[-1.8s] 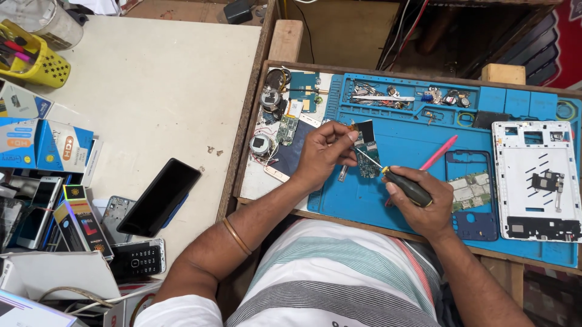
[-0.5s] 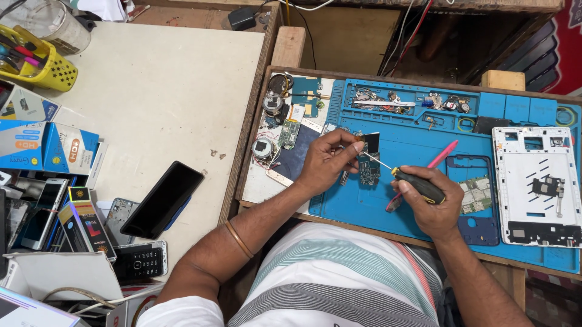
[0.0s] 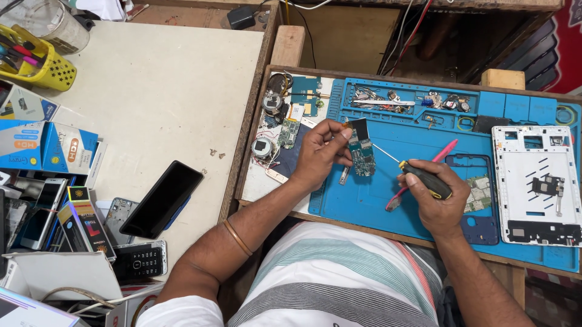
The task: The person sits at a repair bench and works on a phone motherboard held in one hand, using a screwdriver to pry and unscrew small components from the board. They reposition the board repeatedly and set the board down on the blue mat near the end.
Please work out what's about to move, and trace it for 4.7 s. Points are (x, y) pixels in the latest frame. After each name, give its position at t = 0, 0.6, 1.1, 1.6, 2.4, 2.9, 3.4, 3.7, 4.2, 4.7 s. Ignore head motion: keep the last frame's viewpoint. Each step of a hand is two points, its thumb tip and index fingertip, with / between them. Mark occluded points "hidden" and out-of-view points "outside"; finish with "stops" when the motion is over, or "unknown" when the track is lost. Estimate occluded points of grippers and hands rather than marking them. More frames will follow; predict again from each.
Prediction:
teal phone motherboard with black patch: (360, 148) (360, 148) (360, 147) (357, 144) (359, 146) (358, 148) (356, 145) (352, 143) (349, 151) (377, 189)
black and yellow screwdriver: (416, 173) (409, 178) (416, 176) (409, 178) (400, 184) (398, 186) (393, 187) (391, 187) (411, 169) (398, 174)
left hand: (346, 132)/(349, 135) (348, 134)/(349, 135) (349, 136)/(351, 136) (345, 131)/(346, 131) (347, 134)/(347, 135) (348, 135)/(349, 135) (344, 132)/(345, 132) (341, 131)/(341, 132) (338, 135)/(338, 139) (368, 173)/(371, 170)
right hand: (410, 177)/(411, 164) (404, 181)/(406, 169) (409, 177)/(411, 166) (403, 181)/(405, 169) (392, 188)/(396, 174) (389, 189)/(394, 175) (385, 192)/(388, 178) (383, 192)/(385, 178) (396, 179)/(403, 162) (389, 182)/(388, 180)

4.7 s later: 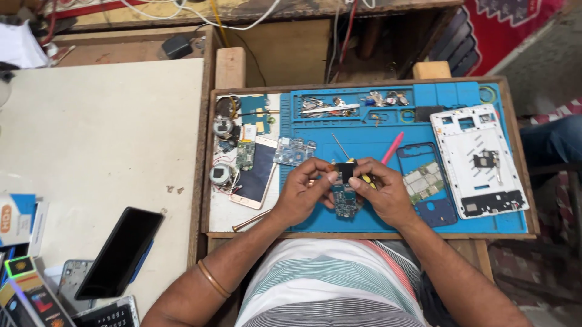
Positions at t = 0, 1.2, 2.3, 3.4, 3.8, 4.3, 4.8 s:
teal phone motherboard with black patch: (344, 191) (329, 185) (344, 190) (318, 147) (330, 160) (338, 166) (353, 182)
black and yellow screwdriver: (360, 173) (347, 179) (361, 178) (389, 168) (380, 172) (385, 163) (374, 173)
left hand: (332, 177)/(334, 173) (314, 175)/(316, 172) (329, 176)/(336, 174) (300, 138)/(305, 135) (316, 148)/(320, 147) (322, 153)/(327, 149) (339, 171)/(345, 165)
right hand: (353, 182)/(352, 179) (335, 188)/(336, 189) (350, 183)/(351, 186) (385, 172)/(378, 159) (371, 175)/(367, 163) (374, 167)/(374, 153) (360, 179)/(359, 169)

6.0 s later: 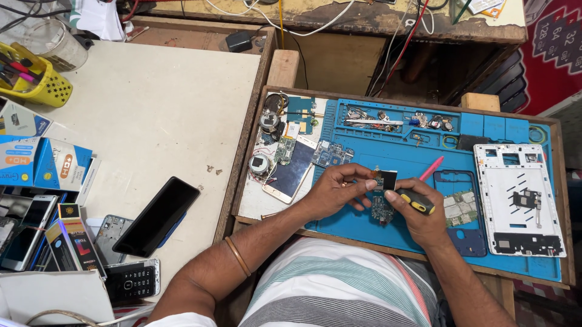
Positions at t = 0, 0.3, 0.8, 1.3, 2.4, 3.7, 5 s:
teal phone motherboard with black patch: (383, 196) (382, 195) (379, 190) (381, 195) (379, 203) (366, 170) (372, 174)
left hand: (370, 184)/(376, 181) (368, 181)/(372, 180) (364, 175)/(370, 176) (368, 181)/(373, 181) (370, 187)/(374, 190) (352, 156)/(355, 159) (357, 162)/(359, 160)

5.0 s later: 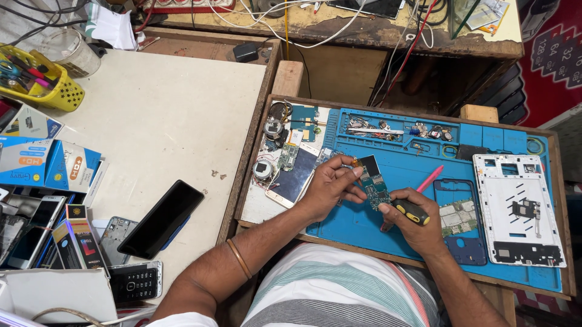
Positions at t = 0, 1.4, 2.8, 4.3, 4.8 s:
teal phone motherboard with black patch: (373, 183) (371, 182) (380, 211) stops
left hand: (358, 170)/(360, 168) (356, 170)/(360, 169) (371, 191)/(379, 190) stops

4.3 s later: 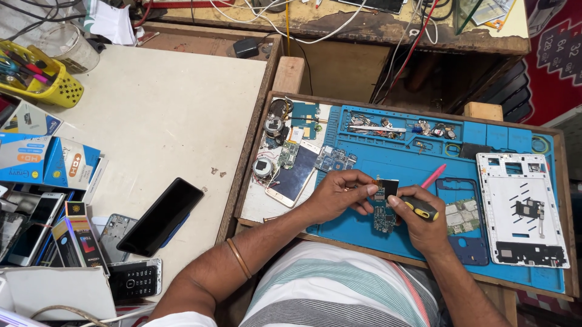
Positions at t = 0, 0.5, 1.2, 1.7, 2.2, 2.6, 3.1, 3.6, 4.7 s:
teal phone motherboard with black patch: (385, 205) (384, 206) (383, 202) (383, 202) (383, 203) (382, 206) (382, 210) (361, 168) (367, 178)
left hand: (371, 189)/(377, 188) (370, 188)/(376, 188) (367, 184)/(374, 185) (368, 185)/(374, 184) (370, 189)/(376, 188) (370, 191)/(376, 192) (370, 194)/(377, 194) (345, 155)/(349, 157) (352, 165)/(357, 167)
right hand: (392, 201)/(390, 199) (392, 201)/(390, 199) (391, 202)/(390, 201) (391, 201)/(390, 200) (391, 201)/(389, 201) (390, 202)/(389, 201) (389, 202)/(387, 201) (401, 204)/(408, 185) (389, 209)/(390, 192)

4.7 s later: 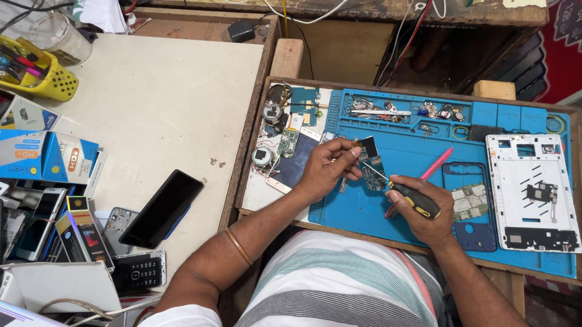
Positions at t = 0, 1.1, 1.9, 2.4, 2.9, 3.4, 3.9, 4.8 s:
teal phone motherboard with black patch: (371, 163) (371, 164) (370, 163) (372, 165) (364, 155) (363, 158) (358, 151) (361, 156)
black and yellow screwdriver: (404, 191) (405, 191) (409, 187) (407, 188) (417, 185) (416, 185) (411, 186) (400, 192)
left hand: (355, 151)/(360, 153) (356, 152)/(360, 154) (354, 151)/(360, 152) (355, 152)/(360, 153) (346, 144)/(351, 146) (349, 145)/(353, 147) (342, 139)/(346, 140) (347, 143)/(350, 144)
right hand: (394, 195)/(395, 178) (394, 193)/(395, 177) (398, 190)/(399, 175) (399, 192)/(397, 176) (408, 187)/(409, 172) (406, 186)/(407, 172) (402, 190)/(404, 175) (390, 196)/(392, 181)

